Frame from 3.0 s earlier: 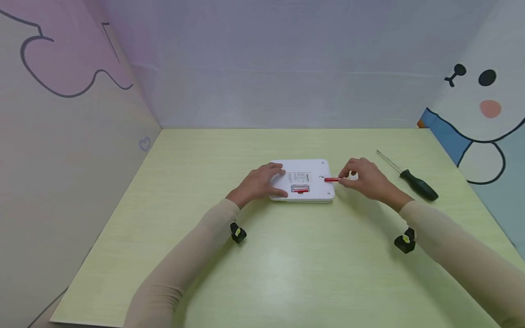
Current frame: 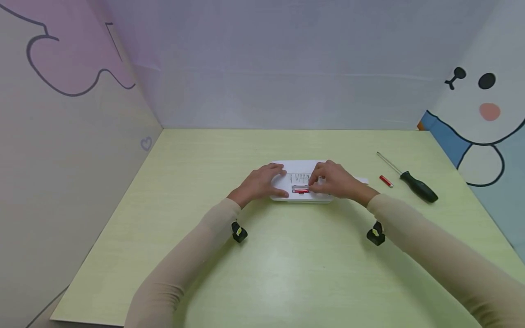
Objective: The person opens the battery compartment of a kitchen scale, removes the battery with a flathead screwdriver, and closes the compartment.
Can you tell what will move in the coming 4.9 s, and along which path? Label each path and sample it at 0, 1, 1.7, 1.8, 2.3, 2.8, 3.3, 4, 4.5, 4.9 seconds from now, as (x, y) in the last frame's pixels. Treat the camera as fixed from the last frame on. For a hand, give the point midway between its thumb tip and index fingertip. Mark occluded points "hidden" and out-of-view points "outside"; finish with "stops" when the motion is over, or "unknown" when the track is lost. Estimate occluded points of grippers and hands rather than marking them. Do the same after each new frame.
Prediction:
red battery: (301, 191) (300, 191) (306, 188) (310, 186) (338, 177) (372, 176) (382, 181) (383, 180) hidden hidden
right hand: (309, 188) (305, 191) (312, 189) (315, 188) (344, 180) (376, 180) (387, 186) (381, 182) (364, 181) (363, 182)

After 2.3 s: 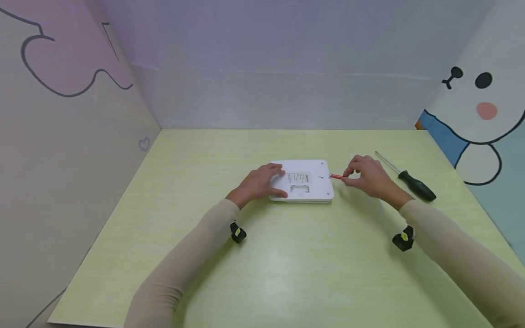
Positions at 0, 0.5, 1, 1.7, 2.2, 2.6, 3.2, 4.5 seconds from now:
red battery: (336, 177) (371, 176) (380, 180) (382, 180) hidden hidden hidden hidden
right hand: (342, 180) (375, 180) (386, 186) (379, 182) (363, 181) stops

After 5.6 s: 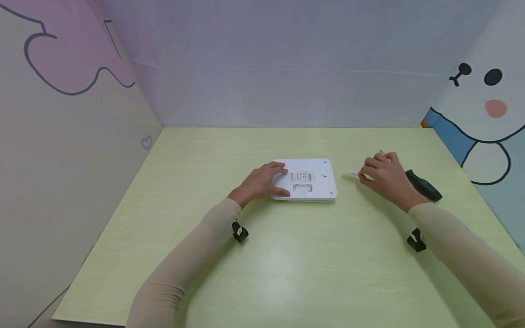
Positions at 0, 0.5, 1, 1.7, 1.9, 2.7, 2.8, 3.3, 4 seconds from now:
white plastic battery cover: (352, 174) (339, 172) (321, 180) (302, 189) stops
right hand: (360, 176) (349, 175) (328, 182) (311, 190) (310, 189) (306, 190) (304, 185) (309, 174) (337, 171)

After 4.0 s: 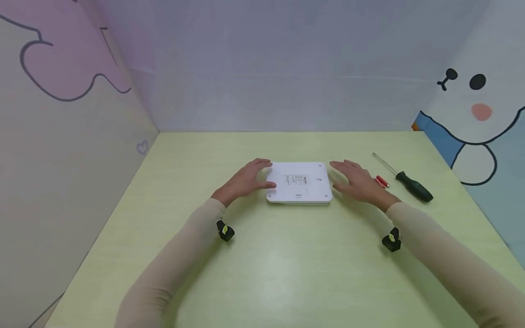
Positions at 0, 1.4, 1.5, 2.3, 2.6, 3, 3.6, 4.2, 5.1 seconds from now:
white kitchen scale: (299, 182) (301, 181) (301, 181) (304, 177) (304, 174) (304, 173) (303, 170) (303, 166) (303, 176)

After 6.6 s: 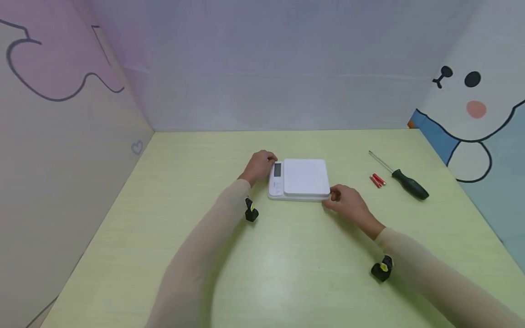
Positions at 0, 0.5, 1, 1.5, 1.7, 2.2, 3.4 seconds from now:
left hand: (274, 161) (270, 165) (269, 169) (268, 175) (267, 177) (269, 183) (273, 190)
right hand: (325, 198) (330, 198) (333, 198) (328, 198) (326, 197) (323, 197) (320, 187)

